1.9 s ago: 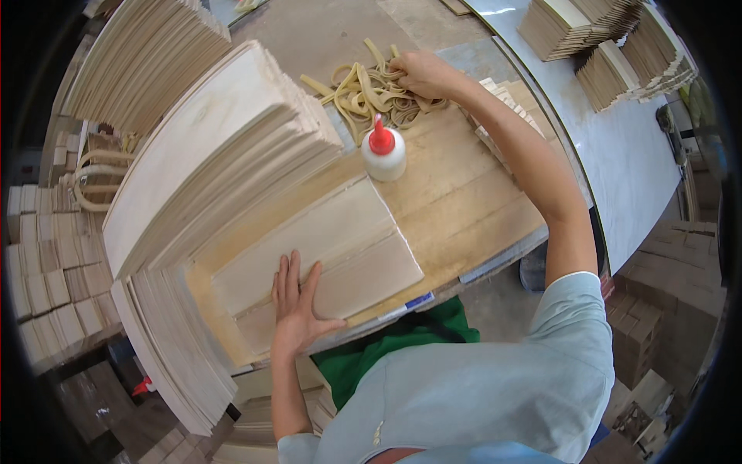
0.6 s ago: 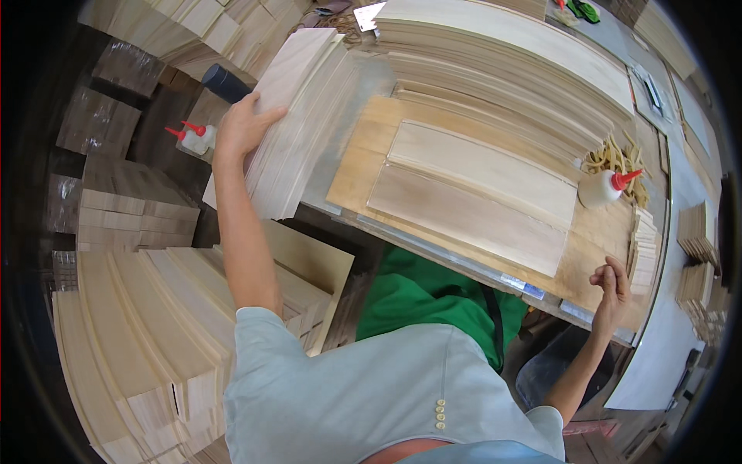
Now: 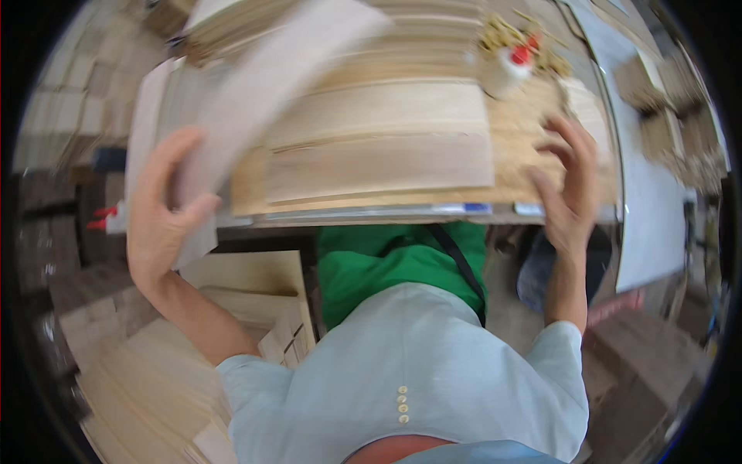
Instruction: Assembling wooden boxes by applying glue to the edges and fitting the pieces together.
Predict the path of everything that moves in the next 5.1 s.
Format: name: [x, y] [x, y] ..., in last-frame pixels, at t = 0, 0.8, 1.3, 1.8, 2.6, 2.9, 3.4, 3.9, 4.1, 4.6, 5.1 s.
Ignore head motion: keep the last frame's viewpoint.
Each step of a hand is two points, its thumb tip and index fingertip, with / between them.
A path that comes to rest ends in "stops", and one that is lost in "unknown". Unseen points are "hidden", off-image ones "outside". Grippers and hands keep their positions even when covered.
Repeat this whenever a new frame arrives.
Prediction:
thin plywood panel: [272, 87] [398, 125] [398, 125] [400, 130] [394, 129] [393, 129] [391, 131] [385, 130] stops
small wooden end piece: [594, 139] [594, 139] [594, 139] [595, 149] [529, 156] [518, 158] [510, 159] stops
small wooden end piece: hidden hidden hidden hidden [601, 145] [601, 145] [601, 145] [596, 144] [613, 148] [323, 164] [251, 174]
left hand: [213, 192]/[198, 138] [285, 137]/[286, 126] [297, 137]/[295, 124] [353, 133]/[353, 125] [358, 131]/[356, 121] [358, 132]/[356, 121] [356, 133]/[356, 122] [354, 148]/[361, 101] [372, 166]/[374, 117] [329, 187]/[309, 161] [254, 185]/[249, 178]
right hand: [534, 164]/[553, 121] [493, 127]/[492, 117] [505, 130]/[503, 120] [589, 143]/[616, 134] [536, 180]/[548, 167] [521, 182]/[533, 164] [505, 186]/[526, 162] [580, 158]/[611, 139] [591, 160]/[624, 148] [501, 197]/[526, 138] [524, 155]/[526, 130]

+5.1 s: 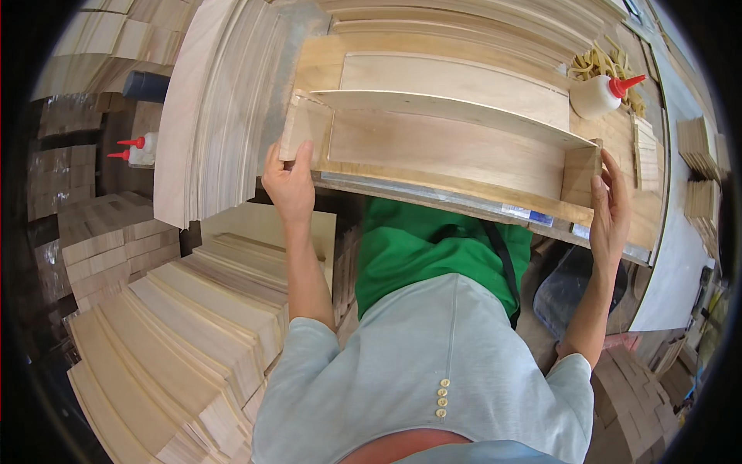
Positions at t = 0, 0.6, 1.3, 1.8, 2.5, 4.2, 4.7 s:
long grooved wooden side board: [458, 79] [458, 79] [458, 79] [468, 89] [517, 14] [488, 134] [450, 129]
small wooden end piece: [581, 175] [581, 176] [580, 174] [580, 174] [580, 174] [593, 192] [604, 181]
left hand: [306, 143]/[300, 135] [313, 141]/[303, 133] [283, 125]/[268, 95] [417, 93]/[422, 50] outside [408, 172]/[449, 96] [294, 159]/[336, 67]
right hand: [596, 178]/[601, 153] [593, 178]/[599, 154] [612, 177]/[610, 155] [626, 192]/[625, 175] [655, 216]/[659, 192] [581, 220]/[597, 137] [585, 226]/[598, 142]

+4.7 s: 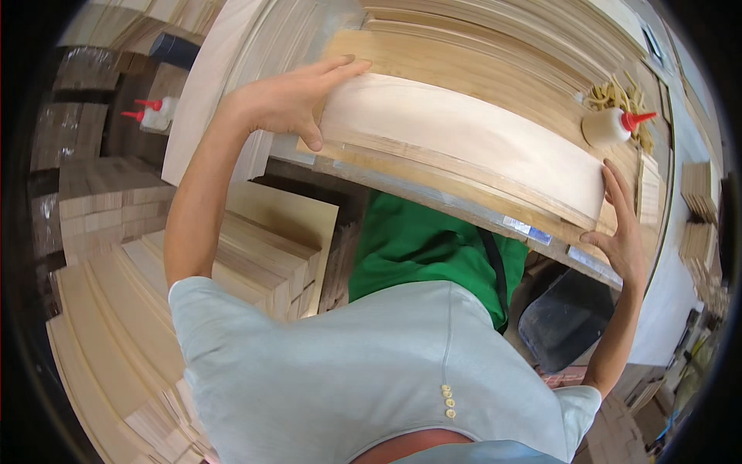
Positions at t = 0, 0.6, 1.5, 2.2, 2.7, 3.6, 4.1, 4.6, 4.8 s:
long grooved wooden side board: [464, 137] [481, 144] [480, 191] [503, 185] [492, 175] stops
small wooden end piece: [604, 203] hidden hidden [617, 197] stops
tan rubber band: hidden hidden hidden hidden [632, 116] [601, 233] [529, 221] [507, 189] [508, 152]
left hand: [311, 142]/[365, 61] [311, 147]/[333, 60] [303, 132]/[318, 133] [366, 151]/[357, 71] [326, 144]/[294, 82] [574, 237]/[590, 225] [517, 215]/[514, 205] [354, 142]/[351, 101] [346, 113]/[348, 76]
right hand: [582, 247]/[603, 167] [592, 247]/[614, 171] [596, 234]/[582, 217] [591, 234]/[616, 173] [625, 114]/[627, 117] [592, 246]/[602, 234] [542, 227]/[540, 218] [611, 236]/[610, 224] [633, 216]/[637, 192]

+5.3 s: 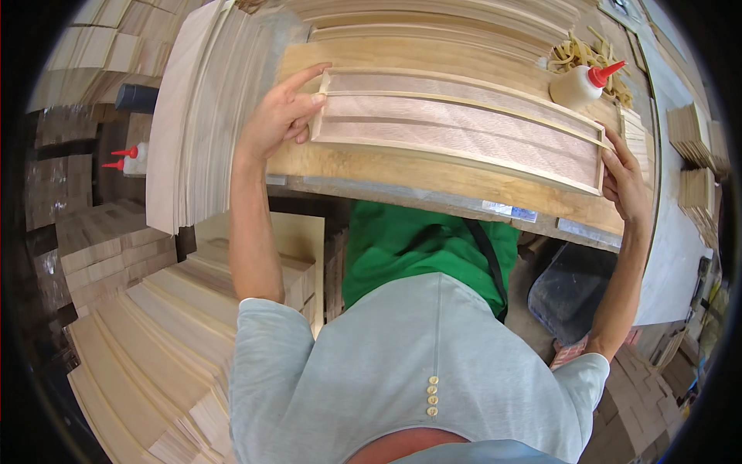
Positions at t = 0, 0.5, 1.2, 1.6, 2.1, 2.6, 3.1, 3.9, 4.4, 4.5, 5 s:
thin plywood panel: [464, 122] [461, 126] [462, 131] [467, 135] [458, 141] [455, 140] [455, 140] [457, 134] stops
long grooved wooden side board: [470, 80] [465, 88] [468, 88] [464, 165] [463, 174] [455, 173] [455, 173] [455, 162] stops
long grooved wooden side board: [458, 155] [457, 162] [456, 165] [460, 96] [454, 110] [453, 108] [453, 108] [458, 99] stops
small wooden end piece: [601, 159] [599, 163] [591, 161] [601, 153] [611, 163] [614, 158] [614, 158] [583, 159] stops
small wooden end piece: [320, 107] [319, 108] [319, 108] [336, 107] [325, 119] stops
tan rubber band: [464, 101] [466, 83] hidden hidden hidden hidden [556, 196] [454, 126] hidden hidden hidden
tan rubber band: hidden hidden hidden hidden hidden [627, 71] [556, 192] [454, 123] [462, 87] [461, 85] hidden
left hand: [321, 96]/[327, 73] [314, 75]/[327, 77] [293, 119]/[313, 115] [242, 133]/[265, 104] [304, 129]/[301, 102] [250, 150]/[250, 131] [537, 164]/[566, 112] [308, 128]/[305, 89] [313, 79]/[323, 79] [309, 77]/[319, 82] [317, 131]/[311, 102]
right hand: [605, 147]/[597, 128] [599, 133]/[589, 129] [598, 148]/[576, 160] [638, 183]/[611, 157] [614, 139]/[607, 130] [637, 61]/[636, 63] [590, 176]/[578, 163] [601, 155]/[601, 130] [603, 123]/[592, 124] [602, 122]/[592, 124] [599, 131]/[587, 121]

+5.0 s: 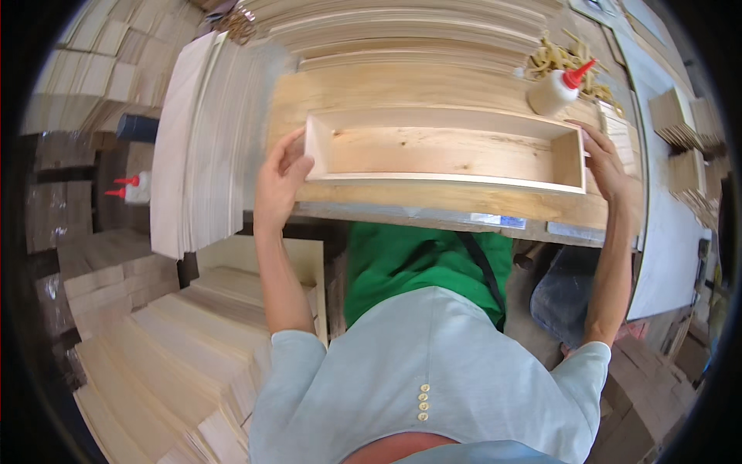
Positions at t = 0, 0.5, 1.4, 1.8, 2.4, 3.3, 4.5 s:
thin plywood panel: [446, 151] [443, 153] [441, 157] [438, 147] [445, 148] [445, 142] [147, 330]
long grooved wooden side board: [446, 179] [444, 178] [440, 182] [447, 178] [448, 180] [454, 167] [104, 407]
small wooden end piece: [315, 146] [318, 146] [317, 151] [308, 143] [317, 148] [326, 147] [86, 269]
left hand: [309, 156]/[303, 129] [324, 187]/[295, 102] [333, 180]/[331, 97] [305, 157]/[295, 118] [295, 163]/[292, 134] [302, 180]/[302, 162] [370, 253]/[359, 227]
right hand: [580, 131]/[568, 122] [568, 164]/[585, 105] [549, 188]/[561, 115] [572, 127]/[561, 122] [563, 125]/[555, 129] [514, 114]/[497, 83] unknown

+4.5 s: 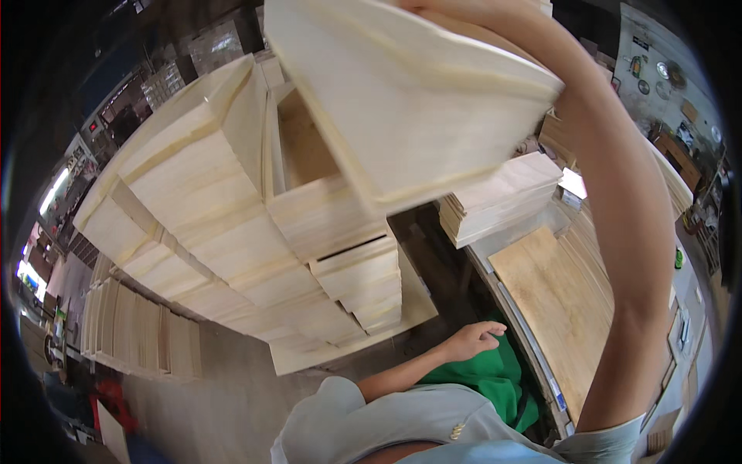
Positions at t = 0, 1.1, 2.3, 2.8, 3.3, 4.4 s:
pair of long wooden boards: [640, 249] [640, 249] [640, 244] [607, 296] [567, 332] [557, 338]
left hand: [495, 343]/[502, 327] [535, 292]/[535, 293] [586, 177]/[582, 170] [555, 224]/[553, 210] [516, 280]/[519, 260] [500, 308]/[516, 277]
right hand: [411, 10]/[416, 11] [593, 221]/[596, 217] [665, 295]/[665, 304] [631, 354]/[640, 356] [565, 386]/[591, 381] [547, 400]/[585, 382]

